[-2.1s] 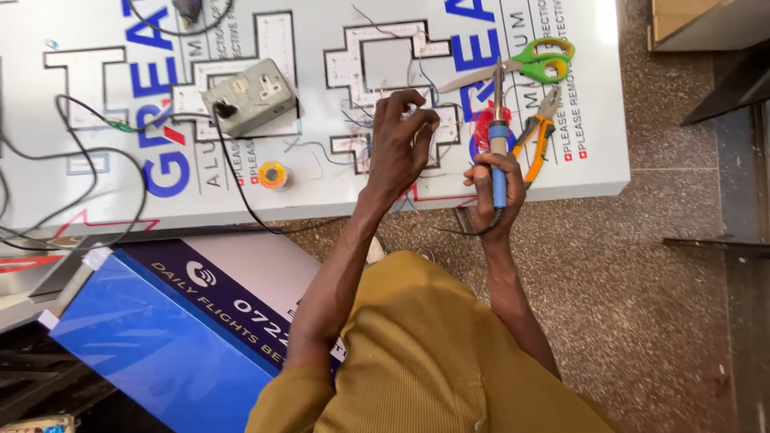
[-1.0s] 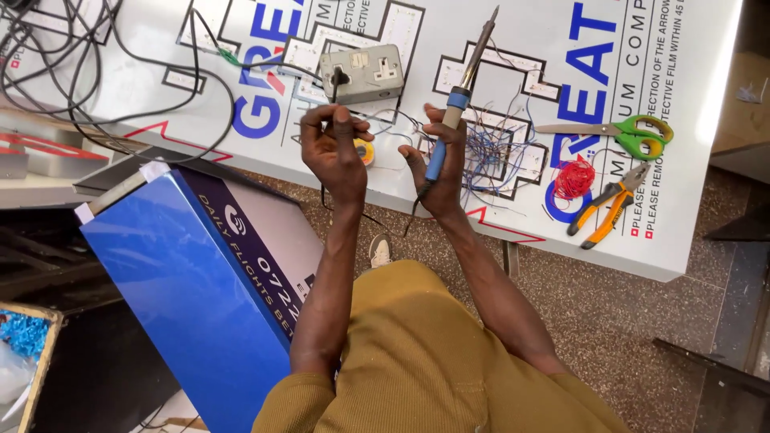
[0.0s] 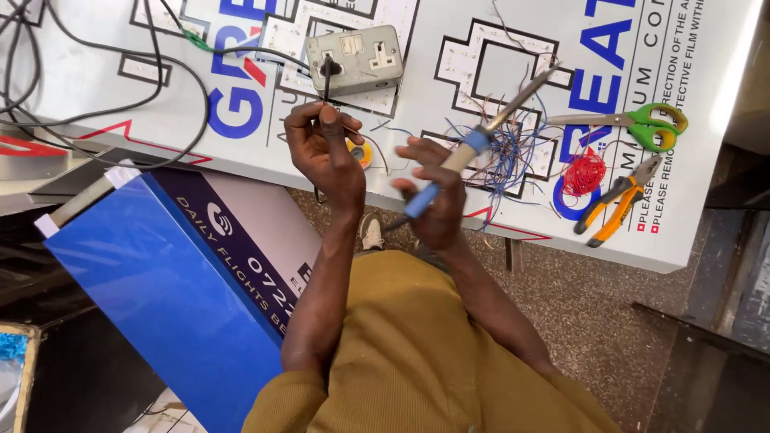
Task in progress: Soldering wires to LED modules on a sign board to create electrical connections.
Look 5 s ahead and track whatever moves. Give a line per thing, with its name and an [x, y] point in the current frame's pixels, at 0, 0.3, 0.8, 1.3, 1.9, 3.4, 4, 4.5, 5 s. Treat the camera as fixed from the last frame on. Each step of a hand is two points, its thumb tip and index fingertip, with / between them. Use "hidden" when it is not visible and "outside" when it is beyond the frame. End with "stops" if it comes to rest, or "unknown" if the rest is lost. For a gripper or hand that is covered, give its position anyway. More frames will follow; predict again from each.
soldering iron with blue handle: [476, 142] [448, 142] [494, 150] [499, 163] [502, 175] stops
short brown wire: [373, 142] [381, 144] [394, 147] [404, 150] [402, 153] [414, 153] stops
left hand: [324, 113]/[324, 108] [274, 118]/[278, 122] [401, 138]/[401, 136] [405, 148]/[403, 150] [401, 148]/[402, 149] [408, 150]/[407, 154] stops
right hand: [391, 178]/[411, 175] [394, 178]/[405, 195] [496, 200]/[511, 148] [535, 177]/[515, 161] [545, 183]/[519, 172] stops

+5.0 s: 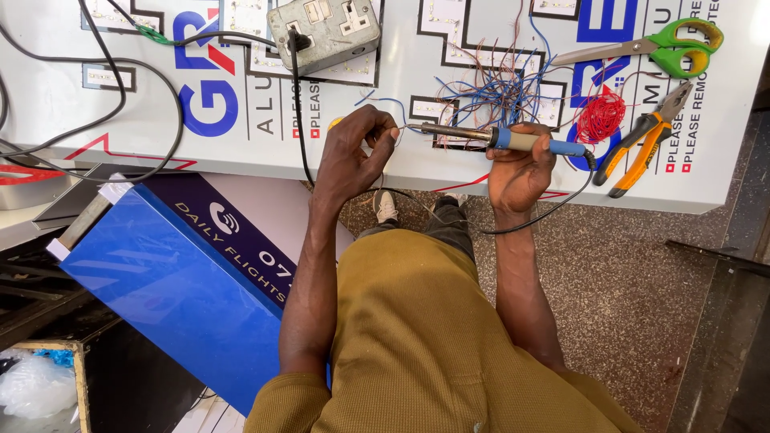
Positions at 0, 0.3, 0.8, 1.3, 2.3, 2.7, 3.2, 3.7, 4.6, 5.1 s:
soldering iron with blue handle: [500, 138] [501, 138] [509, 135] [501, 135] [604, 73] [575, 82] [560, 82] [516, 82] [524, 83] [512, 86]
grey double socket box: [324, 31] [324, 31] [324, 31] [324, 31] [324, 31] [324, 31] [324, 31] [324, 31] [306, 19] [196, 75]
short brown wire: [401, 130] [400, 130] [399, 127] [400, 127] [381, 124] [413, 11] [389, 0] [350, 91] hidden hidden
left hand: [396, 130]/[396, 132] [396, 130]/[396, 132] [389, 125]/[391, 128] [396, 128]/[394, 127] [379, 90]/[374, 92] [402, 11]/[404, 19] outside [347, 81]/[343, 82] outside [253, 33]/[256, 34]
right hand: [549, 140]/[525, 135] [551, 140]/[527, 134] [557, 137]/[527, 130] [550, 136]/[521, 127] [652, 98]/[625, 74] [613, 99]/[588, 90] [597, 97]/[571, 90] [557, 92]/[529, 78] [565, 98]/[539, 87] [553, 97]/[527, 82]

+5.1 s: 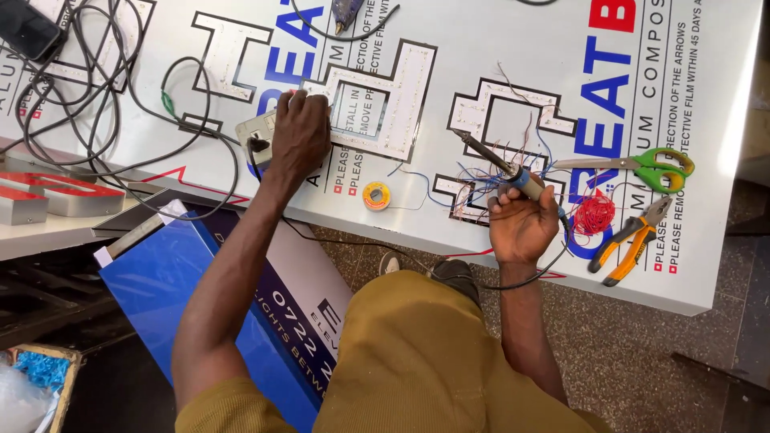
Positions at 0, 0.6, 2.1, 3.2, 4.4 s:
soldering iron with blue handle: [519, 177] [540, 196] [524, 235] [513, 234] [524, 230]
short blue wire: [427, 179] [427, 179] [426, 214] [433, 210] [414, 178]
left hand: [323, 111]/[324, 112] [426, 119]/[435, 106] [431, 215]/[426, 216] [430, 211]/[427, 217] [422, 191]/[426, 192]
right hand: [552, 190]/[531, 176] [573, 214]/[553, 198] [572, 241]/[543, 235] [557, 240]/[533, 234] [568, 237]/[540, 228]

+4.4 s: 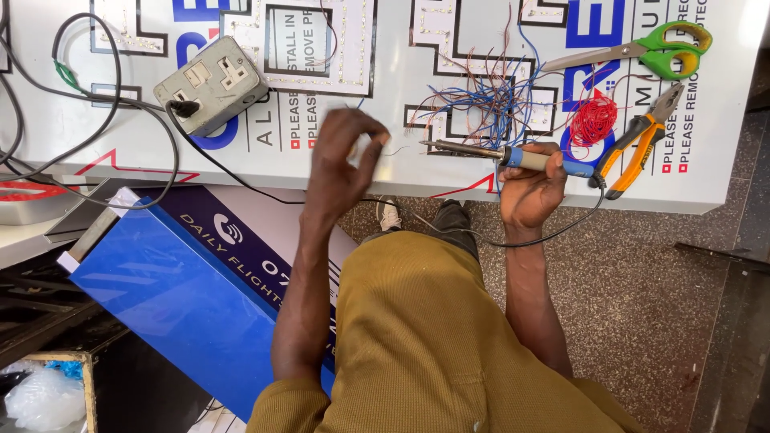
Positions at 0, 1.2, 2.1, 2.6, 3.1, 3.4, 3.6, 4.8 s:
soldering iron with blue handle: [513, 156] [552, 125] [539, 133] [516, 146] [514, 145] [516, 146] [514, 145] [499, 161]
short blue wire: [371, 120] [329, 54] stops
short blue wire: hidden hidden [383, 99] [373, 160] [394, 149] [375, 110] [376, 113] [402, 154]
left hand: [384, 134]/[387, 136] [481, 98]/[481, 98] [356, 95]/[371, 96] [393, 143]/[394, 126] [403, 152]/[401, 153] [380, 126]/[387, 114] [371, 122]/[374, 114] [396, 157]/[399, 158]
right hand: [563, 157]/[531, 151] [590, 151]/[560, 133] [584, 150]/[555, 130] [565, 155]/[536, 142] [562, 155]/[534, 143] [562, 154]/[535, 142] [562, 154]/[533, 142] [544, 160]/[519, 158]

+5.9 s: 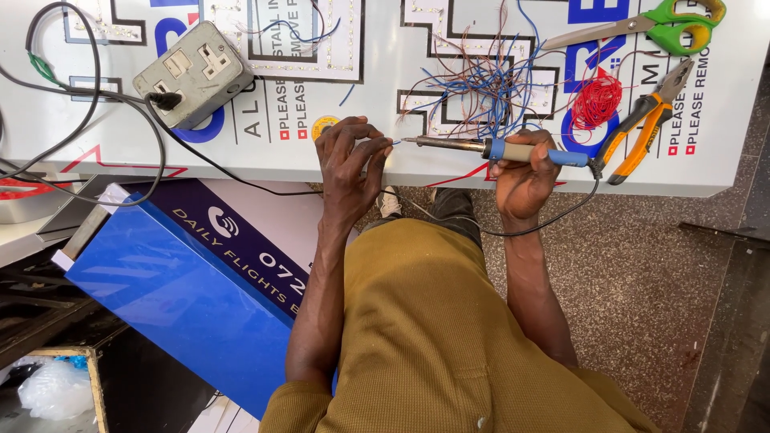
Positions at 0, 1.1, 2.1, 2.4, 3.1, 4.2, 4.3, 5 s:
soldering iron with blue handle: [494, 148] [505, 142] [561, 121] [561, 121] [570, 93] [627, 5] [573, 30] [555, 76]
bundle of blue and brown wires: [486, 83] [486, 83] [499, 90] [493, 84] [454, 76] [549, 37] [527, 42] [525, 55]
short blue wire: [393, 143] [335, 33] [323, 37] stops
short brown wire: hidden hidden hidden hidden hidden [422, 72] [417, 76] [430, 97]
left hand: [387, 145]/[390, 144] [343, 35]/[337, 37] [455, 105]/[481, 108] [460, 93]/[468, 99] [413, 78]/[422, 76] [397, 39]/[398, 37] [404, 56]/[397, 39] [416, 97]/[425, 98]
right hand: [543, 148]/[517, 146] [555, 143]/[524, 139] [606, 140]/[576, 119] [606, 139]/[575, 118] [593, 145]/[594, 101] [554, 53]/[582, 32] [515, 88]/[534, 66] [534, 127]/[539, 101]

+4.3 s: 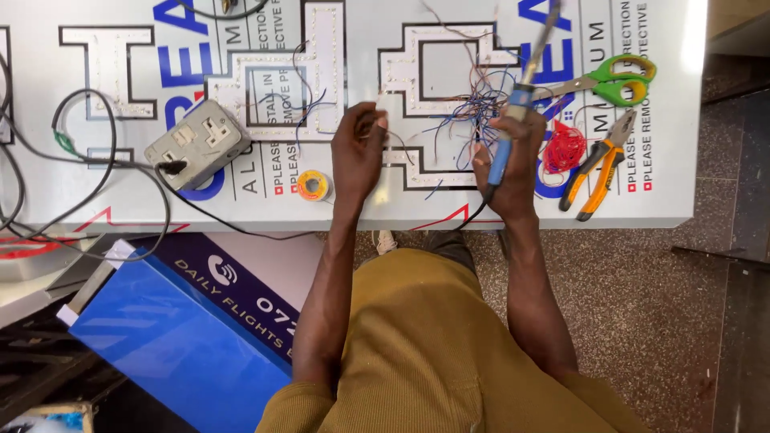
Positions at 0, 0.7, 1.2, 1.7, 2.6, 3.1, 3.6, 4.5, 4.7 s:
soldering iron with blue handle: [521, 96] [507, 136] [477, 143] [536, 137] [508, 104] [452, 166] [477, 168] [452, 166] [445, 166]
bundle of blue and brown wires: [485, 106] [480, 121] [480, 121] [480, 121] [491, 111] [477, 117] stops
short brown wire: [395, 136] [408, 151] [404, 155] [384, 106] hidden hidden hidden hidden hidden
short blue wire: hidden hidden hidden hidden [453, 122] [368, 172] [368, 224] [327, 125] [305, 108]
left hand: [382, 120]/[375, 106] [396, 152]/[404, 153] [397, 160]/[398, 162] [389, 118]/[390, 102] [439, 121]/[440, 123] [358, 174]/[364, 178] [371, 228]/[372, 224] [319, 131]/[322, 130] [303, 119]/[304, 110]
right hand: [479, 143]/[492, 126] [494, 179]/[497, 157] [480, 184]/[485, 148] [534, 178]/[539, 150] [477, 131]/[487, 126] [490, 190]/[470, 157] [529, 178]/[493, 157] [483, 175]/[472, 162] [477, 176]/[467, 163]

